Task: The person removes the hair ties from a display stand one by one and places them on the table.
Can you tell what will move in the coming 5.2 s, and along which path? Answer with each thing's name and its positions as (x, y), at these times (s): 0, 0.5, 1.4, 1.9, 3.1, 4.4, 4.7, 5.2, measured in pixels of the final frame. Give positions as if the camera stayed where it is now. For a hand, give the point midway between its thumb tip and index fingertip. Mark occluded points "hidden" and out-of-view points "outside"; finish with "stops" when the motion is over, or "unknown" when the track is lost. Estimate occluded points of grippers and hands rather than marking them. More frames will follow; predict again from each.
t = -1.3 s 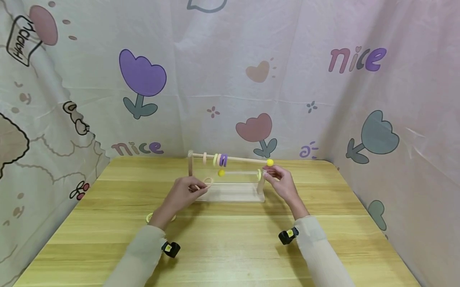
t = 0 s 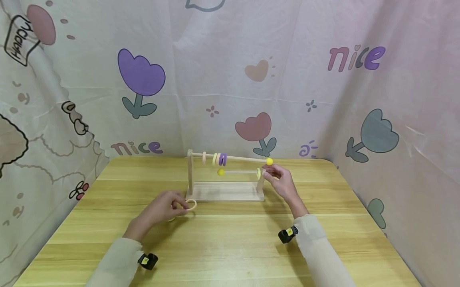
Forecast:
peach hair tie: (190, 205) (184, 209) (183, 213) stops
left hand: (182, 214) (177, 220) (175, 223) (174, 222) (185, 209) (188, 211) (207, 202) (234, 190)

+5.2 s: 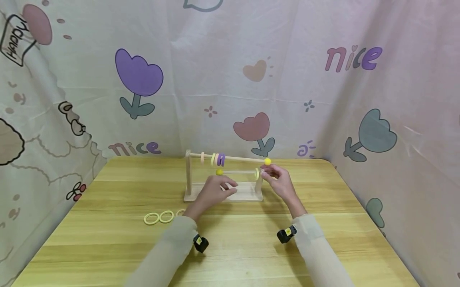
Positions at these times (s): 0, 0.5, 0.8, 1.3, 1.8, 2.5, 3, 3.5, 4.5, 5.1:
pale yellow hair tie: (257, 174) (257, 174) (257, 174) (257, 174) (251, 174) (238, 174) (231, 173) (226, 174) (218, 172) (210, 174)
left hand: (232, 190) (247, 182) (252, 180) (255, 181) (247, 180) (234, 179) (227, 180) (221, 181) (213, 180) (204, 181)

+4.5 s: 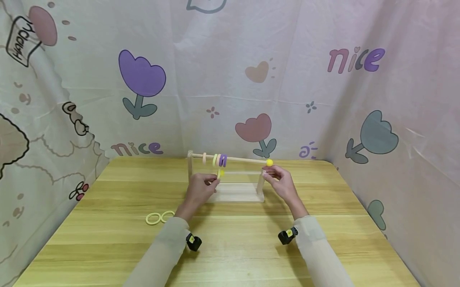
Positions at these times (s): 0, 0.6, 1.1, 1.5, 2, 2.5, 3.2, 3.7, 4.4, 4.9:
pale yellow hair tie: (219, 173) (212, 174) (211, 178) (207, 183) (203, 187) (201, 196) (198, 211) (198, 214) stops
left hand: (214, 180) (206, 181) (202, 186) (198, 190) (193, 193) (190, 202) (189, 215) (188, 221) (188, 223) (176, 191)

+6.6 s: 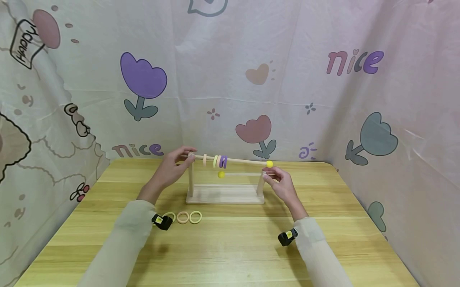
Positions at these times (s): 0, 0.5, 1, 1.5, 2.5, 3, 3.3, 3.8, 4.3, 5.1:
purple hair tie: (225, 163) (225, 163) (225, 163) (225, 163) (225, 162) (230, 163) (236, 163) (245, 164) (256, 166) (268, 167)
right hand: (259, 174) (259, 173) (262, 175) (241, 173) (219, 167) (224, 168) (232, 168) (244, 168) (255, 167) (269, 168)

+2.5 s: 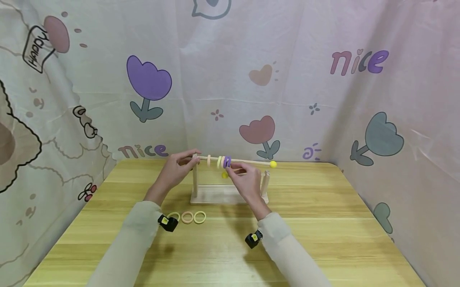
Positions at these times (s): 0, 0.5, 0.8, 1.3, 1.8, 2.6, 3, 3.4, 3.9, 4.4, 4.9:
purple hair tie: (229, 163) (234, 164) (240, 163) (249, 165) (260, 166) (272, 167) (273, 167) (277, 165) (280, 165) (269, 168) (252, 181)
right hand: (223, 168) (228, 169) (235, 168) (248, 169) (258, 168) (273, 168) (275, 167) (278, 166) (280, 167) (268, 173) (253, 185)

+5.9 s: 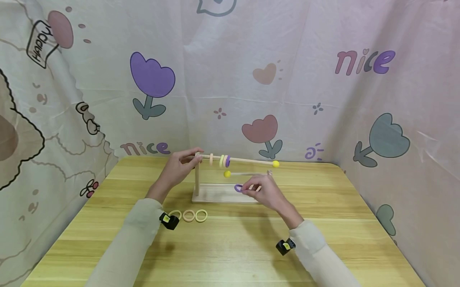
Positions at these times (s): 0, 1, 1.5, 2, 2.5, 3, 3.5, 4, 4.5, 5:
purple hair tie: (239, 188) (229, 199) (225, 203) (222, 209) (218, 212) (216, 215) stops
right hand: (237, 194) (227, 203) (223, 208) (219, 214) (215, 217) (212, 220) (210, 221) (209, 222) (208, 221) (213, 203)

